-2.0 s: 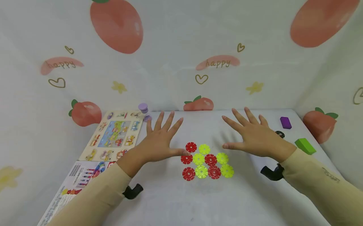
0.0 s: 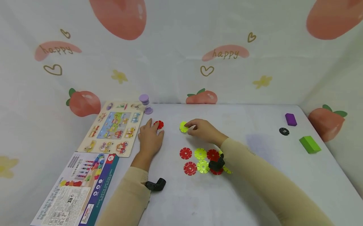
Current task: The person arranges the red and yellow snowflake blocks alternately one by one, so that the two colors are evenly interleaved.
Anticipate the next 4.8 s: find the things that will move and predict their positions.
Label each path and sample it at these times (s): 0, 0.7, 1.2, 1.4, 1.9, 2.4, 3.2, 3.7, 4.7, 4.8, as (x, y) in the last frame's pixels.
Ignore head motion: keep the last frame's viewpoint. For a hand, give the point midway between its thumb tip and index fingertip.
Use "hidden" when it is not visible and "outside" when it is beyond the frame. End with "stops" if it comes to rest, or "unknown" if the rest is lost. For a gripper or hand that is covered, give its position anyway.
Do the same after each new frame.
yellow snowflake block: (185, 127) (174, 123) (169, 122) (170, 122) (169, 124) stops
red snowflake block: (185, 153) (185, 153) (185, 153) (185, 153) (185, 153) (185, 153) (185, 153) (185, 153) (189, 141) (190, 133)
right hand: (185, 130) (174, 132) (169, 130) (170, 132) (168, 134) unknown

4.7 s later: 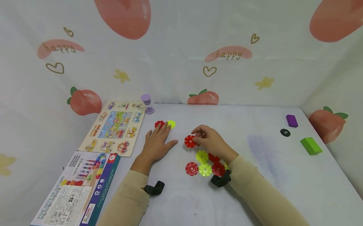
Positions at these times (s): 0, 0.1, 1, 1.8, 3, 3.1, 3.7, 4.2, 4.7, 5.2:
red snowflake block: (191, 141) (191, 134) (185, 126) hidden (180, 124) stops
yellow snowflake block: (202, 156) (202, 156) (202, 156) (202, 156) (202, 156) (202, 156) (202, 156) (204, 153) (199, 125) (196, 126)
right hand: (191, 137) (192, 131) (183, 135) unknown

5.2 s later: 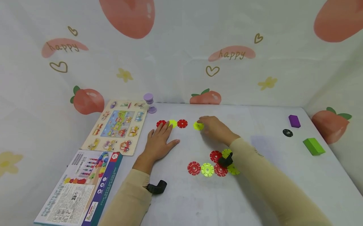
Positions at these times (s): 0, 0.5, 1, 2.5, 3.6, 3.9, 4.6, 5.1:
red snowflake block: (216, 156) (216, 156) (216, 156) (216, 156) (220, 156) (219, 155) (210, 124) (208, 124)
right hand: (199, 128) (192, 132) (189, 133) (219, 137) (217, 155) (219, 155) (211, 123) (207, 130)

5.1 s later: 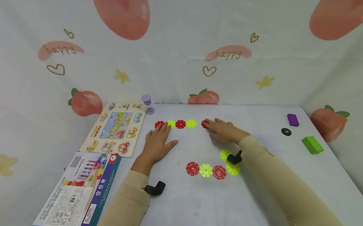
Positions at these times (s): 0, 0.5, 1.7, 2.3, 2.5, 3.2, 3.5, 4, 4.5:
yellow snowflake block: (226, 155) (226, 155) (226, 155) (226, 155) (226, 155) (226, 147) (221, 129) (216, 125) (213, 124)
right hand: (205, 130) (198, 131) (197, 128) (229, 131) (232, 143) (224, 147) (220, 128) (218, 126) (210, 134)

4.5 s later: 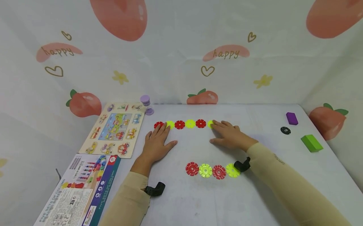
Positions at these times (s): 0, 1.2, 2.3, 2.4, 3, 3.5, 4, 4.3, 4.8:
red snowflake block: (192, 169) (192, 169) (193, 165) (197, 158) (226, 125) (224, 124) stops
right hand: (209, 134) (208, 123) (193, 163) (197, 156) (229, 124) (223, 133) (220, 132) unknown

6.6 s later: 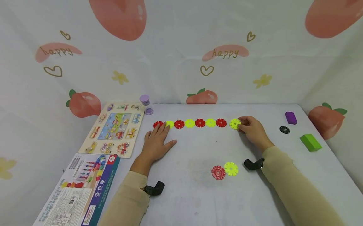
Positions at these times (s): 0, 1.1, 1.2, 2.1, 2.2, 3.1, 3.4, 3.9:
red snowflake block: (218, 173) (218, 173) (218, 173) (218, 173) (218, 173) (225, 159) (240, 128) (245, 124)

